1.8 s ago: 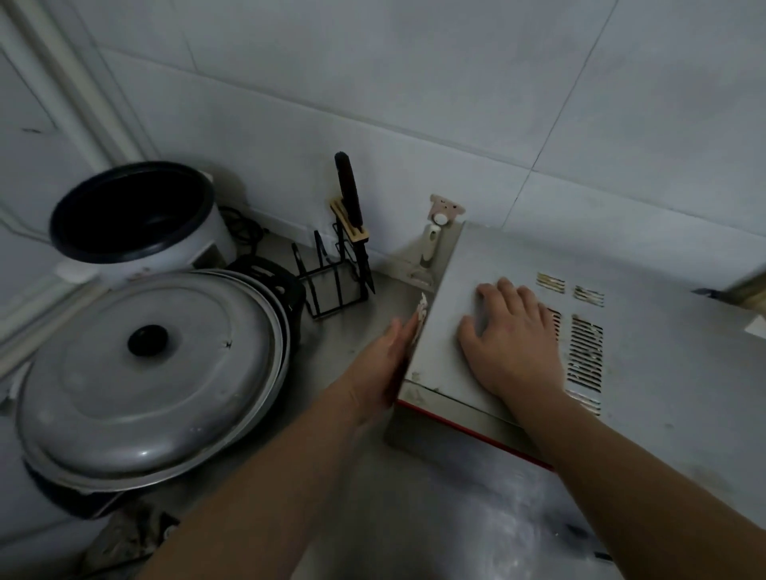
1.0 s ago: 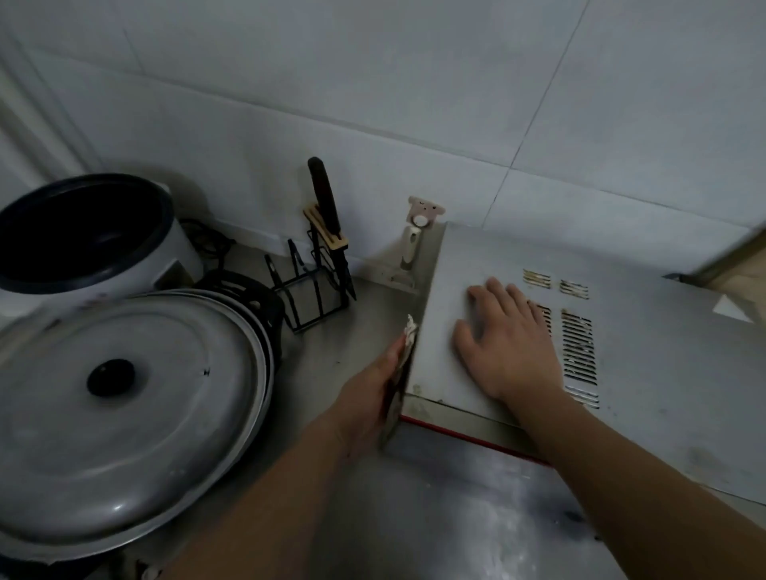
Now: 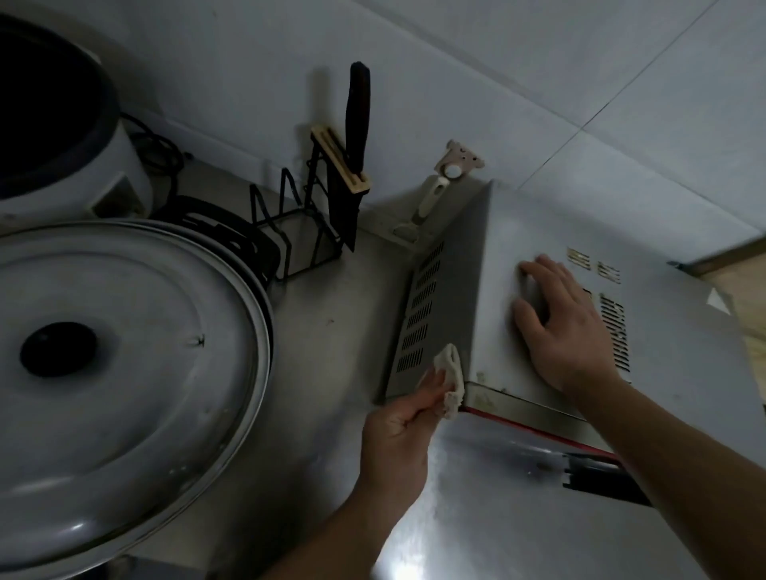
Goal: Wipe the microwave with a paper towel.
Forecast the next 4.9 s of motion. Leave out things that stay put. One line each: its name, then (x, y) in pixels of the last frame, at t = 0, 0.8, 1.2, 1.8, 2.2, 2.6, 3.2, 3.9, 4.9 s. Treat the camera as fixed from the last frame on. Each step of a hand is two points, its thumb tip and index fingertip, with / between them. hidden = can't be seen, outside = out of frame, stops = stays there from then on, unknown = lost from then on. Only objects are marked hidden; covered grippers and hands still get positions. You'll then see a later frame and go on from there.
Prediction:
white paper towel: (450, 378) (442, 250) (436, 288) (433, 279) (437, 249) (402, 386) (425, 244) (385, 387) (414, 332)
left hand: (449, 405)/(447, 374) (438, 262)/(437, 252) (428, 306)/(436, 291) (427, 297)/(429, 285) (432, 265)/(433, 257) (390, 406)/(399, 388) (421, 255)/(420, 250) (373, 407)/(384, 398) (401, 354)/(416, 351)

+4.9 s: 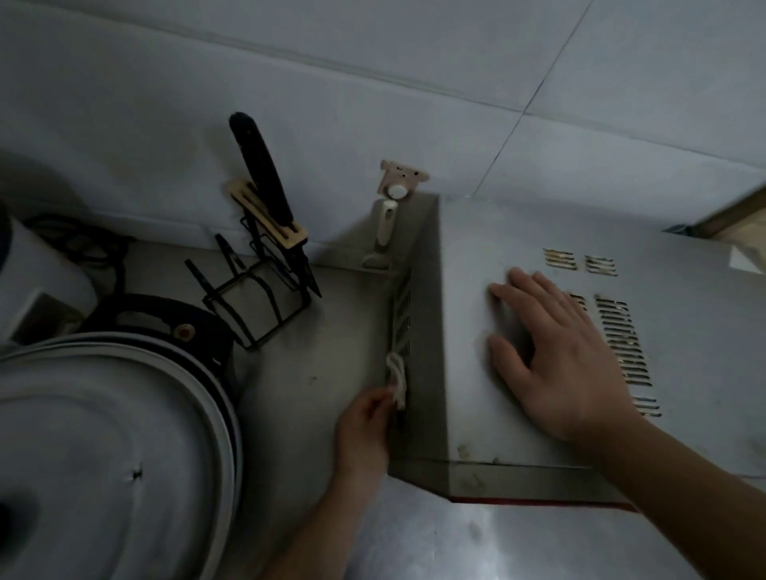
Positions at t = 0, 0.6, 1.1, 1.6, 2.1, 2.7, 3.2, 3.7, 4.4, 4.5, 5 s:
white paper towel: (397, 379) (520, 421) (516, 363) (551, 396) (759, 519) (664, 544) (757, 534) (633, 551) (500, 522) (541, 531) (622, 514)
left hand: (389, 407)/(402, 403) (532, 466)/(556, 458) (618, 426)/(593, 369) (591, 310)/(568, 268) (723, 507)/(717, 438) (708, 507)/(746, 474) (711, 505)/(740, 466) (690, 488)/(727, 458) (563, 526)/(624, 495) (567, 516)/(620, 487) (555, 503)/(617, 470)
right hand: (490, 335)/(496, 279) (621, 281)/(586, 273) (680, 378)/(641, 361) (525, 466)/(516, 391) (720, 541)/(727, 516) (632, 538)/(650, 515) (750, 521)/(753, 519) (581, 527)/(648, 549) (448, 502)/(498, 515) (502, 513)/(553, 527) (595, 500)/(617, 504)

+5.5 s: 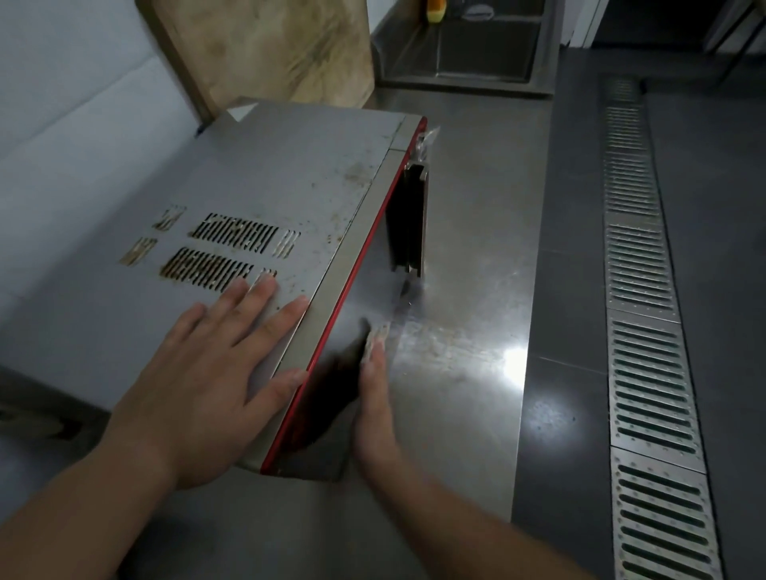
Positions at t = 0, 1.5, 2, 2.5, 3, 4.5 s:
white paper towel: (376, 342) (366, 385) (382, 324) (285, 483) (252, 430) (344, 485)
left hand: (294, 365)/(298, 289) (293, 362)/(296, 291) (293, 361)/(296, 291) (279, 356)/(295, 290) (277, 351)/(296, 291) (274, 347)/(295, 291)
right hand: (368, 360)/(380, 332) (345, 411)/(364, 379) (359, 331)/(375, 315) outside/(265, 484) (231, 495)/(259, 417) (357, 528)/(345, 482)

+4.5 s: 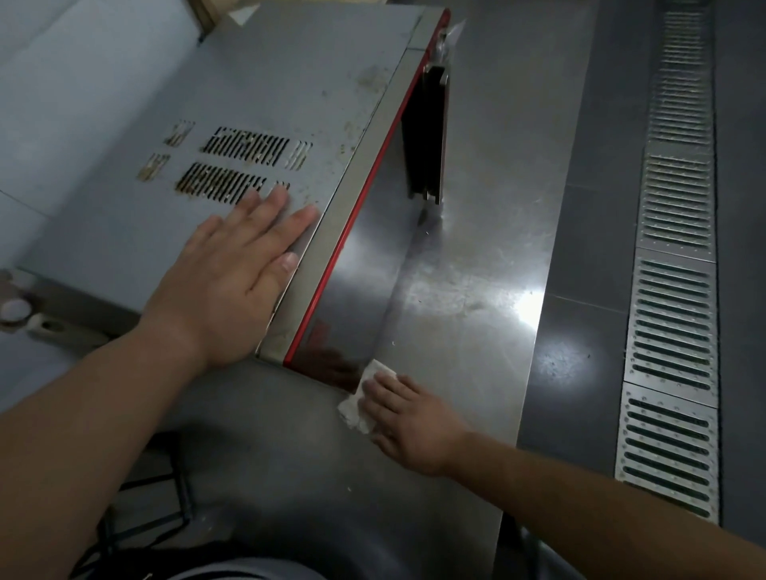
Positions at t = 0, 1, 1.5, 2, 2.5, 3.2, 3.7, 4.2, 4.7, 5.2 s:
white paper towel: (363, 398) (420, 389) (403, 287) (433, 264) (409, 277) (436, 242) (449, 210) (472, 228) (453, 128) (453, 54)
left hand: (290, 252)/(309, 199) (289, 248)/(307, 203) (289, 251)/(307, 206) (277, 271)/(291, 226) (285, 254)/(301, 210) (343, 151)/(317, 121) (354, 72)/(319, 52) (359, 70)/(323, 49) (415, 28)/(373, 39) (415, 22)/(393, 2)
right hand: (375, 434)/(363, 396) (442, 420)/(422, 400) (401, 317)/(391, 291) (443, 291)/(433, 265) (410, 321)/(399, 288) (447, 268)/(433, 243) (448, 236)/(445, 223) (486, 238)/(474, 237) (460, 131)/(461, 146) (446, 76)/(438, 76)

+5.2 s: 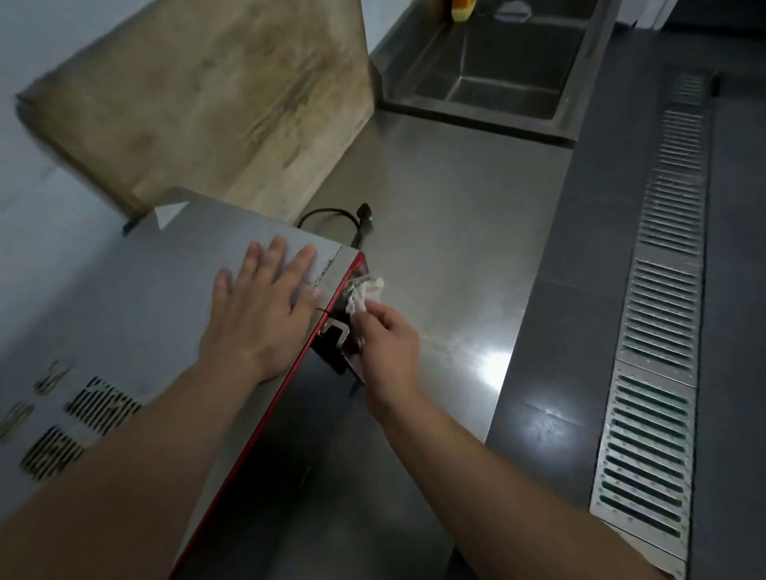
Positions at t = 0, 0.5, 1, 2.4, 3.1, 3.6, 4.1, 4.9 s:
white paper towel: (364, 294) (375, 318) (362, 288) (385, 326) (371, 333) (378, 275) (362, 235) (434, 327)
right hand: (354, 316)/(345, 317) (365, 323)/(369, 324) (352, 306)/(356, 302) (387, 331)/(387, 327) (371, 347)/(372, 344) (369, 293)/(373, 288) (362, 245)/(357, 240) (431, 324)/(443, 324)

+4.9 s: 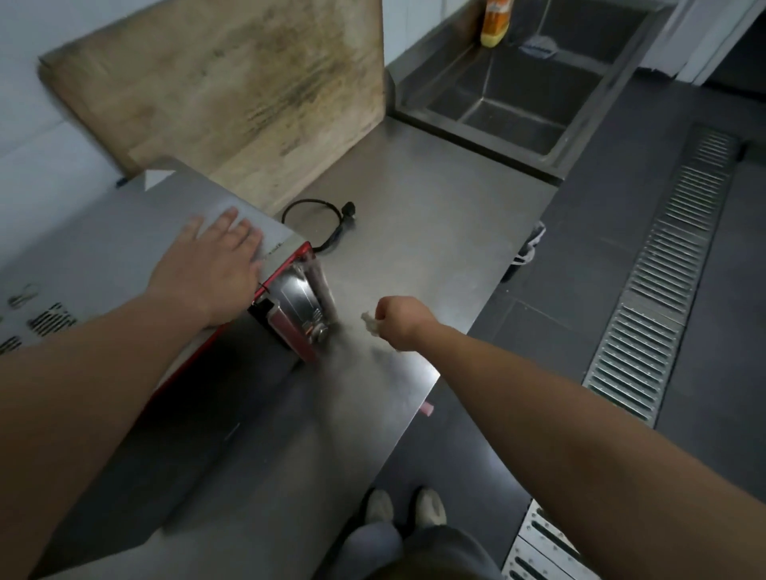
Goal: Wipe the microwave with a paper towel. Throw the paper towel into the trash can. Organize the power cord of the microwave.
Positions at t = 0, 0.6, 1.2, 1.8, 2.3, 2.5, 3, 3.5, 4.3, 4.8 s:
white paper towel: (372, 324) (432, 363) (519, 413) (627, 360) (633, 273) (629, 245) (605, 126) (549, 95) (552, 110) hidden
left hand: (255, 255)/(254, 225) (383, 354)/(386, 343) (418, 375)/(426, 361) (498, 294)/(498, 286) (595, 228)/(591, 213) (559, 200)/(552, 188) (515, 123)/(503, 115) (492, 102)/(477, 101) (496, 106)/(469, 98) (482, 256)/(440, 263)
right hand: (368, 321)/(382, 323) (435, 360)/(436, 357) (524, 419)/(523, 411) (642, 360)/(639, 350) (654, 268)/(647, 262) (646, 239)/(644, 234) (614, 112)/(611, 109) (562, 81)/(556, 79) (511, 97)/(499, 101) (477, 177)/(459, 179)

